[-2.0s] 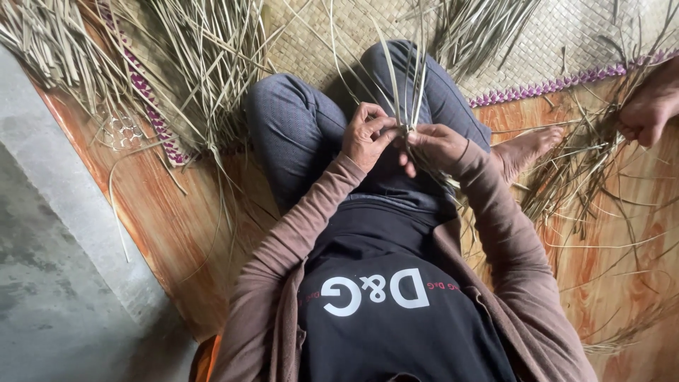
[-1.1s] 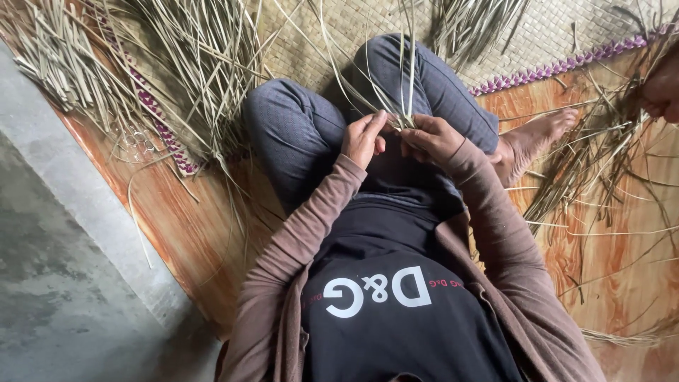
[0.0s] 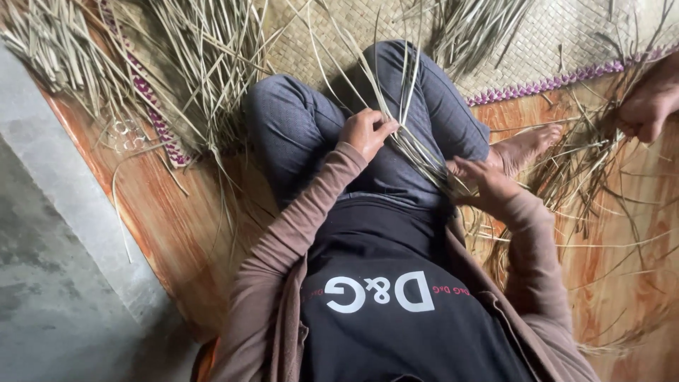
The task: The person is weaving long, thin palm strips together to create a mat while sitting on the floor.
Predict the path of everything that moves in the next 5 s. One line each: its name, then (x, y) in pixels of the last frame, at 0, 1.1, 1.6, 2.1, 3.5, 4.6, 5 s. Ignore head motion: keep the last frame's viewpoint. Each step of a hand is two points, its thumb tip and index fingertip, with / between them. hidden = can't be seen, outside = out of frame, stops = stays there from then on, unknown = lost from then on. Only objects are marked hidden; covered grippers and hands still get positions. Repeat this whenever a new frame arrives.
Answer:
partly woven bunch of palm strips: (401, 131) (404, 145) stops
single long palm strip: hidden hidden (205, 112) (203, 130) (171, 186) (306, 117) (388, 82)
left hand: (399, 125)/(382, 132) (233, 182)/(229, 182) (240, 146)/(236, 147) (238, 165)/(227, 166) (230, 192)/(209, 199) (134, 191)/(104, 201) (331, 109)/(304, 109)
right hand: (447, 205)/(448, 160) (351, 209)/(345, 208) (334, 209)/(329, 205) (255, 185)/(248, 182) (286, 174)/(260, 162) (528, 27)/(517, 39) (544, 69)/(533, 57)

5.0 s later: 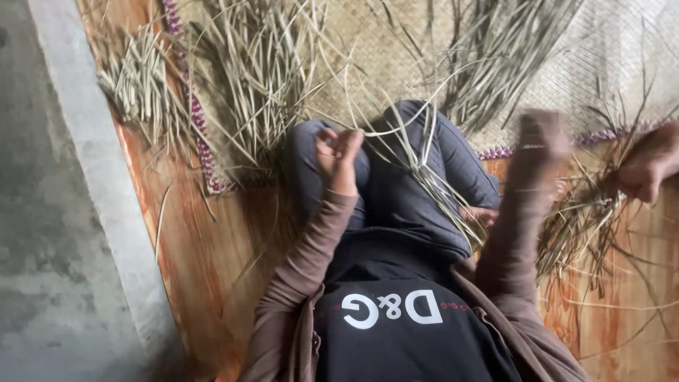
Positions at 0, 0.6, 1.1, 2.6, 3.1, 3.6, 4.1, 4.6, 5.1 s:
partly woven bunch of palm strips: (418, 169) (418, 169) (430, 154) (409, 152) (404, 156) (389, 154) (391, 158) (392, 156) (396, 160)
single long palm strip: (408, 120) (399, 127) (387, 126) (383, 160) (319, 131) hidden hidden hidden hidden
left hand: (358, 137)/(335, 135) (397, 129)/(385, 115) (372, 115)/(357, 98) (365, 159)/(363, 157) (189, 122)/(184, 110) (382, 157)/(381, 149) (383, 160)/(383, 156) stops
right hand: (538, 122)/(529, 112) (417, 132)/(415, 129) (419, 151)/(424, 148) (400, 159)/(403, 158) (408, 149)/(411, 148) (395, 153)/(401, 152) (397, 153)/(404, 150) (396, 151)/(401, 148) (398, 165)/(401, 160)

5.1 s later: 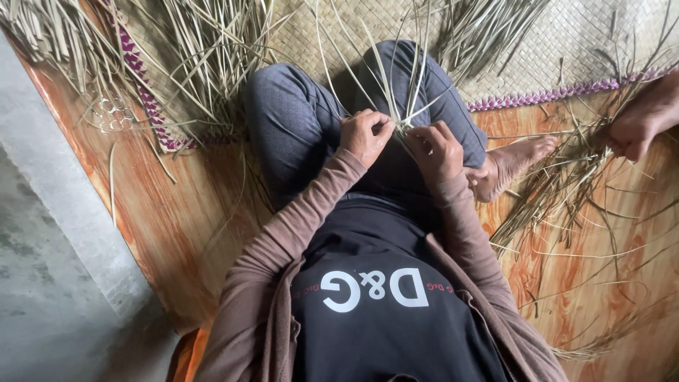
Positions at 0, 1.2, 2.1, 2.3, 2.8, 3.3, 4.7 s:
right hand: (407, 137)/(410, 132) (405, 110)/(410, 108) (409, 122)/(419, 122) (411, 130)/(425, 125) (416, 124)/(419, 120) (415, 125)/(420, 120) (625, 91)/(642, 76)

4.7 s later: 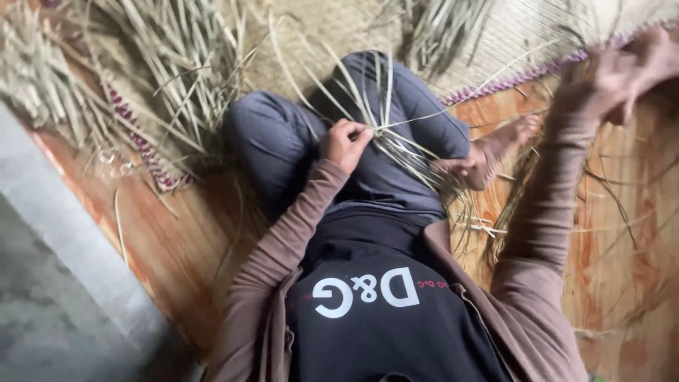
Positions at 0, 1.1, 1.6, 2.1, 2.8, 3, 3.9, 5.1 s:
right hand: (584, 56)/(594, 39) (367, 140)/(369, 145) (375, 136)/(378, 134) (374, 143)/(385, 136) (378, 139)/(384, 135) (373, 121)/(379, 119) (380, 119)/(392, 117) (530, 81)/(584, 72)

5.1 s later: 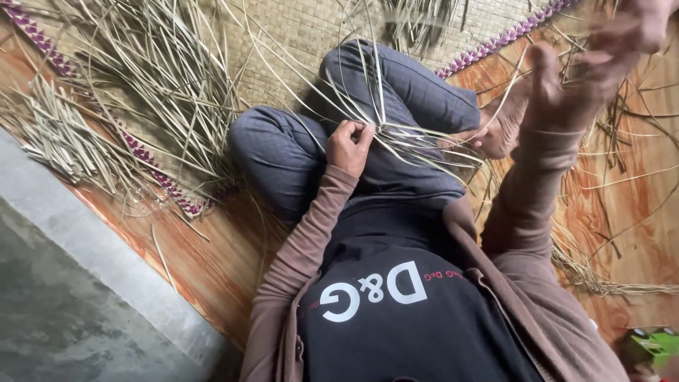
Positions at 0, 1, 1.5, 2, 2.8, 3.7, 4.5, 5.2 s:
partly woven bunch of palm strips: (379, 131) (385, 129) (388, 128) (382, 128) (390, 121) (398, 123) (391, 125) (378, 143)
left hand: (372, 128)/(366, 135) (380, 128)/(374, 134) (368, 120)/(376, 127) (371, 131)/(372, 126) (379, 123)/(375, 120) (325, 132)/(317, 134) (100, 190)/(82, 183) (356, 127)/(373, 139)
right hand: (526, 44)/(587, 22) (386, 134)/(387, 146) (397, 126)/(393, 144) (387, 127)/(380, 143) (399, 117)/(394, 137) (405, 116)/(402, 136) (398, 120)/(396, 142) (382, 138)/(381, 158)

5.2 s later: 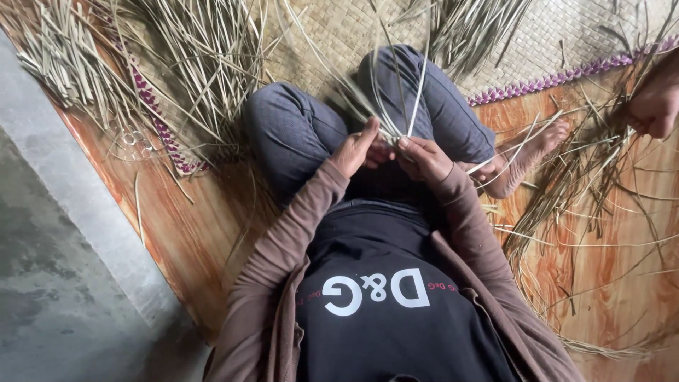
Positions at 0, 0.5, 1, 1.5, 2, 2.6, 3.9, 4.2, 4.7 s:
partly woven bunch of palm strips: (396, 143) (413, 147) (410, 135) (412, 133) (412, 130) (409, 131) (412, 133) (411, 133) (406, 134)
left hand: (379, 122)/(388, 139) (346, 43)/(344, 41) (410, 121)/(408, 117) (407, 128)/(398, 132) (401, 134)/(393, 138) (402, 135)/(397, 132) (404, 137)/(401, 136) (403, 136)/(401, 134) (399, 139)/(397, 139)
right hand: (404, 138)/(396, 157) (414, 153)/(409, 164) (417, 138)/(411, 153) (416, 134)/(416, 149) (417, 128)/(420, 147) (416, 127)/(419, 144) (413, 136)/(421, 119) (416, 126)/(431, 114) (408, 139)/(412, 129)

